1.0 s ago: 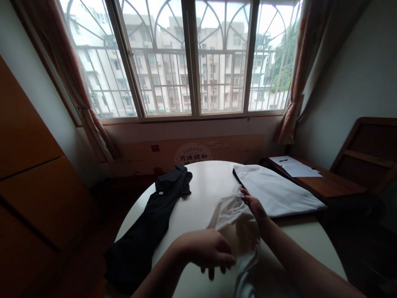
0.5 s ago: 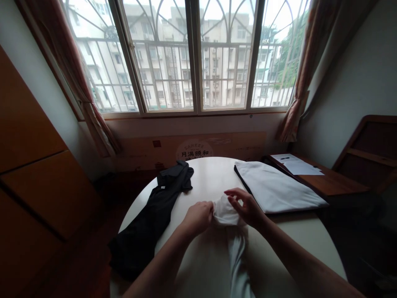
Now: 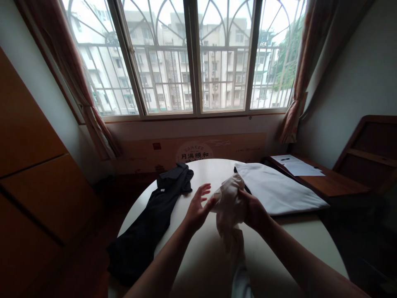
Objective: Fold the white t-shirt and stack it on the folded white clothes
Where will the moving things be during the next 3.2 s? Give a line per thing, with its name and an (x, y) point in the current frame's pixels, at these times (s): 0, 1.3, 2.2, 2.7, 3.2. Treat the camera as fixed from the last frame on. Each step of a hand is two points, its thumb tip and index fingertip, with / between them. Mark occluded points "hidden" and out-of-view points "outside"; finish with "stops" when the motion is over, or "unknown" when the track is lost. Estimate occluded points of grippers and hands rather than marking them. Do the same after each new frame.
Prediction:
white t-shirt: (231, 219) (214, 221) (214, 220) (222, 216) (228, 225)
left hand: (216, 199)/(212, 188) (188, 191)/(193, 192) (188, 188)/(190, 190) (189, 188)/(191, 186) (191, 209)/(191, 204)
right hand: (236, 189)/(228, 189) (230, 203)/(234, 207) (238, 190)/(237, 189) (258, 183)/(256, 177) unknown

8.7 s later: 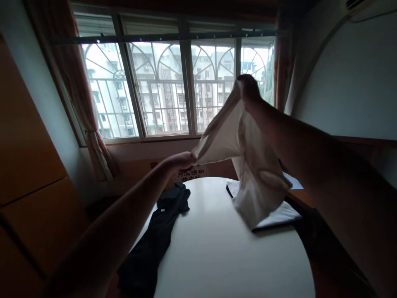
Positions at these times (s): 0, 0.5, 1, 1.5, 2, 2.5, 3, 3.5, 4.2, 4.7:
white t-shirt: (248, 157) (214, 217) (225, 268) (230, 276) (221, 267) (217, 252) (210, 246) (213, 228) (211, 227) (214, 230)
left hand: (195, 164)/(197, 169) (269, 261)/(277, 246) outside outside (170, 294)/outside (192, 219)/(189, 219) (188, 196)/(188, 197) (183, 174)/(182, 174) (177, 167)/(176, 167) (180, 180)/(174, 182)
right hand: (237, 76)/(228, 86) (178, 233)/(158, 238) (235, 266)/(221, 250) outside outside/(279, 293) (215, 196)/(212, 191) (215, 197)/(212, 194) (228, 180)/(222, 175) (234, 167)/(241, 167) (243, 172)/(247, 175)

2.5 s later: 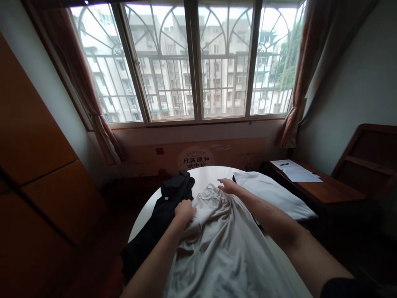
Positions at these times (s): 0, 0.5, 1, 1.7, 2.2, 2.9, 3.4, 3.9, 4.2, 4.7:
white t-shirt: (220, 244) (213, 238) (217, 225) (214, 224) (218, 232) (215, 222) (217, 220) (217, 220) (217, 220) (224, 267)
left hand: (195, 209)/(192, 209) (191, 187)/(191, 188) (185, 164)/(185, 165) (179, 157)/(178, 157) (181, 173)/(175, 175) (175, 181)/(168, 189) (191, 169)/(187, 165) (175, 212)/(176, 214) (151, 281)/(153, 280) outside
right hand: (219, 187)/(217, 182) (220, 189)/(216, 185) (237, 174)/(230, 167) (244, 159)/(251, 160) (257, 168)/(261, 171) (253, 179)/(255, 184) (229, 169)/(230, 160) (292, 239)/(286, 222) outside outside

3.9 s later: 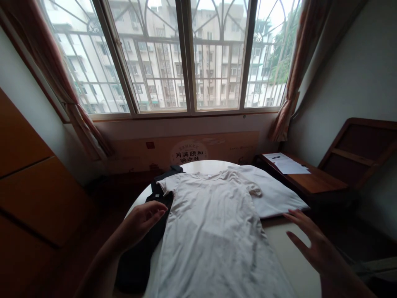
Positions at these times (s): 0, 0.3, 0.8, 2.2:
white t-shirt: (214, 232) (214, 232) (219, 270) (218, 266)
left hand: (164, 213)/(166, 214) (136, 295)/(139, 292) outside outside
right hand: (287, 234)/(282, 217) outside outside outside

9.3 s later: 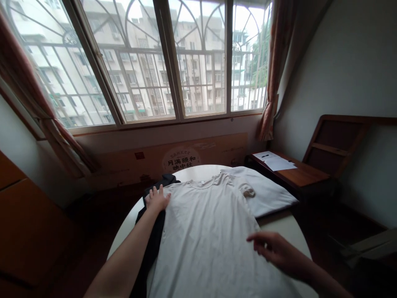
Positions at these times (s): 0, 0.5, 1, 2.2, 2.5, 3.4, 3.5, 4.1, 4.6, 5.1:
white t-shirt: (208, 240) (208, 240) (201, 219) hidden hidden (205, 223) stops
left hand: (169, 192)/(161, 185) (230, 193)/(225, 183) (242, 195)/(238, 186) (242, 195)/(238, 187) (243, 196)/(238, 187) (245, 195)/(241, 188) (245, 195)/(241, 188) (239, 193)/(236, 184) (236, 193)/(230, 185) (216, 186)/(211, 181)
right hand: (255, 246)/(247, 240) (247, 182)/(250, 185) (237, 188)/(238, 186) unknown

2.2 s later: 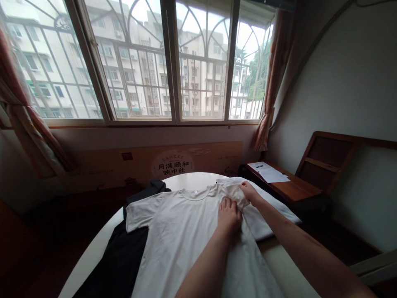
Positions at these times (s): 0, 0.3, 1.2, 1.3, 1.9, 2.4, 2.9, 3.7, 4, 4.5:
white t-shirt: hidden hidden (198, 248) (198, 248) (198, 248) (198, 248) (198, 248) (198, 248) (199, 262) (198, 258)
left hand: (241, 211)/(236, 201) (241, 212)/(236, 201) (244, 211)/(239, 202) (244, 211)/(239, 202) (238, 208)/(234, 198) (234, 209)/(227, 199) (212, 200)/(206, 192) (172, 195)/(167, 186) (129, 210)/(122, 217) (133, 211)/(133, 207)

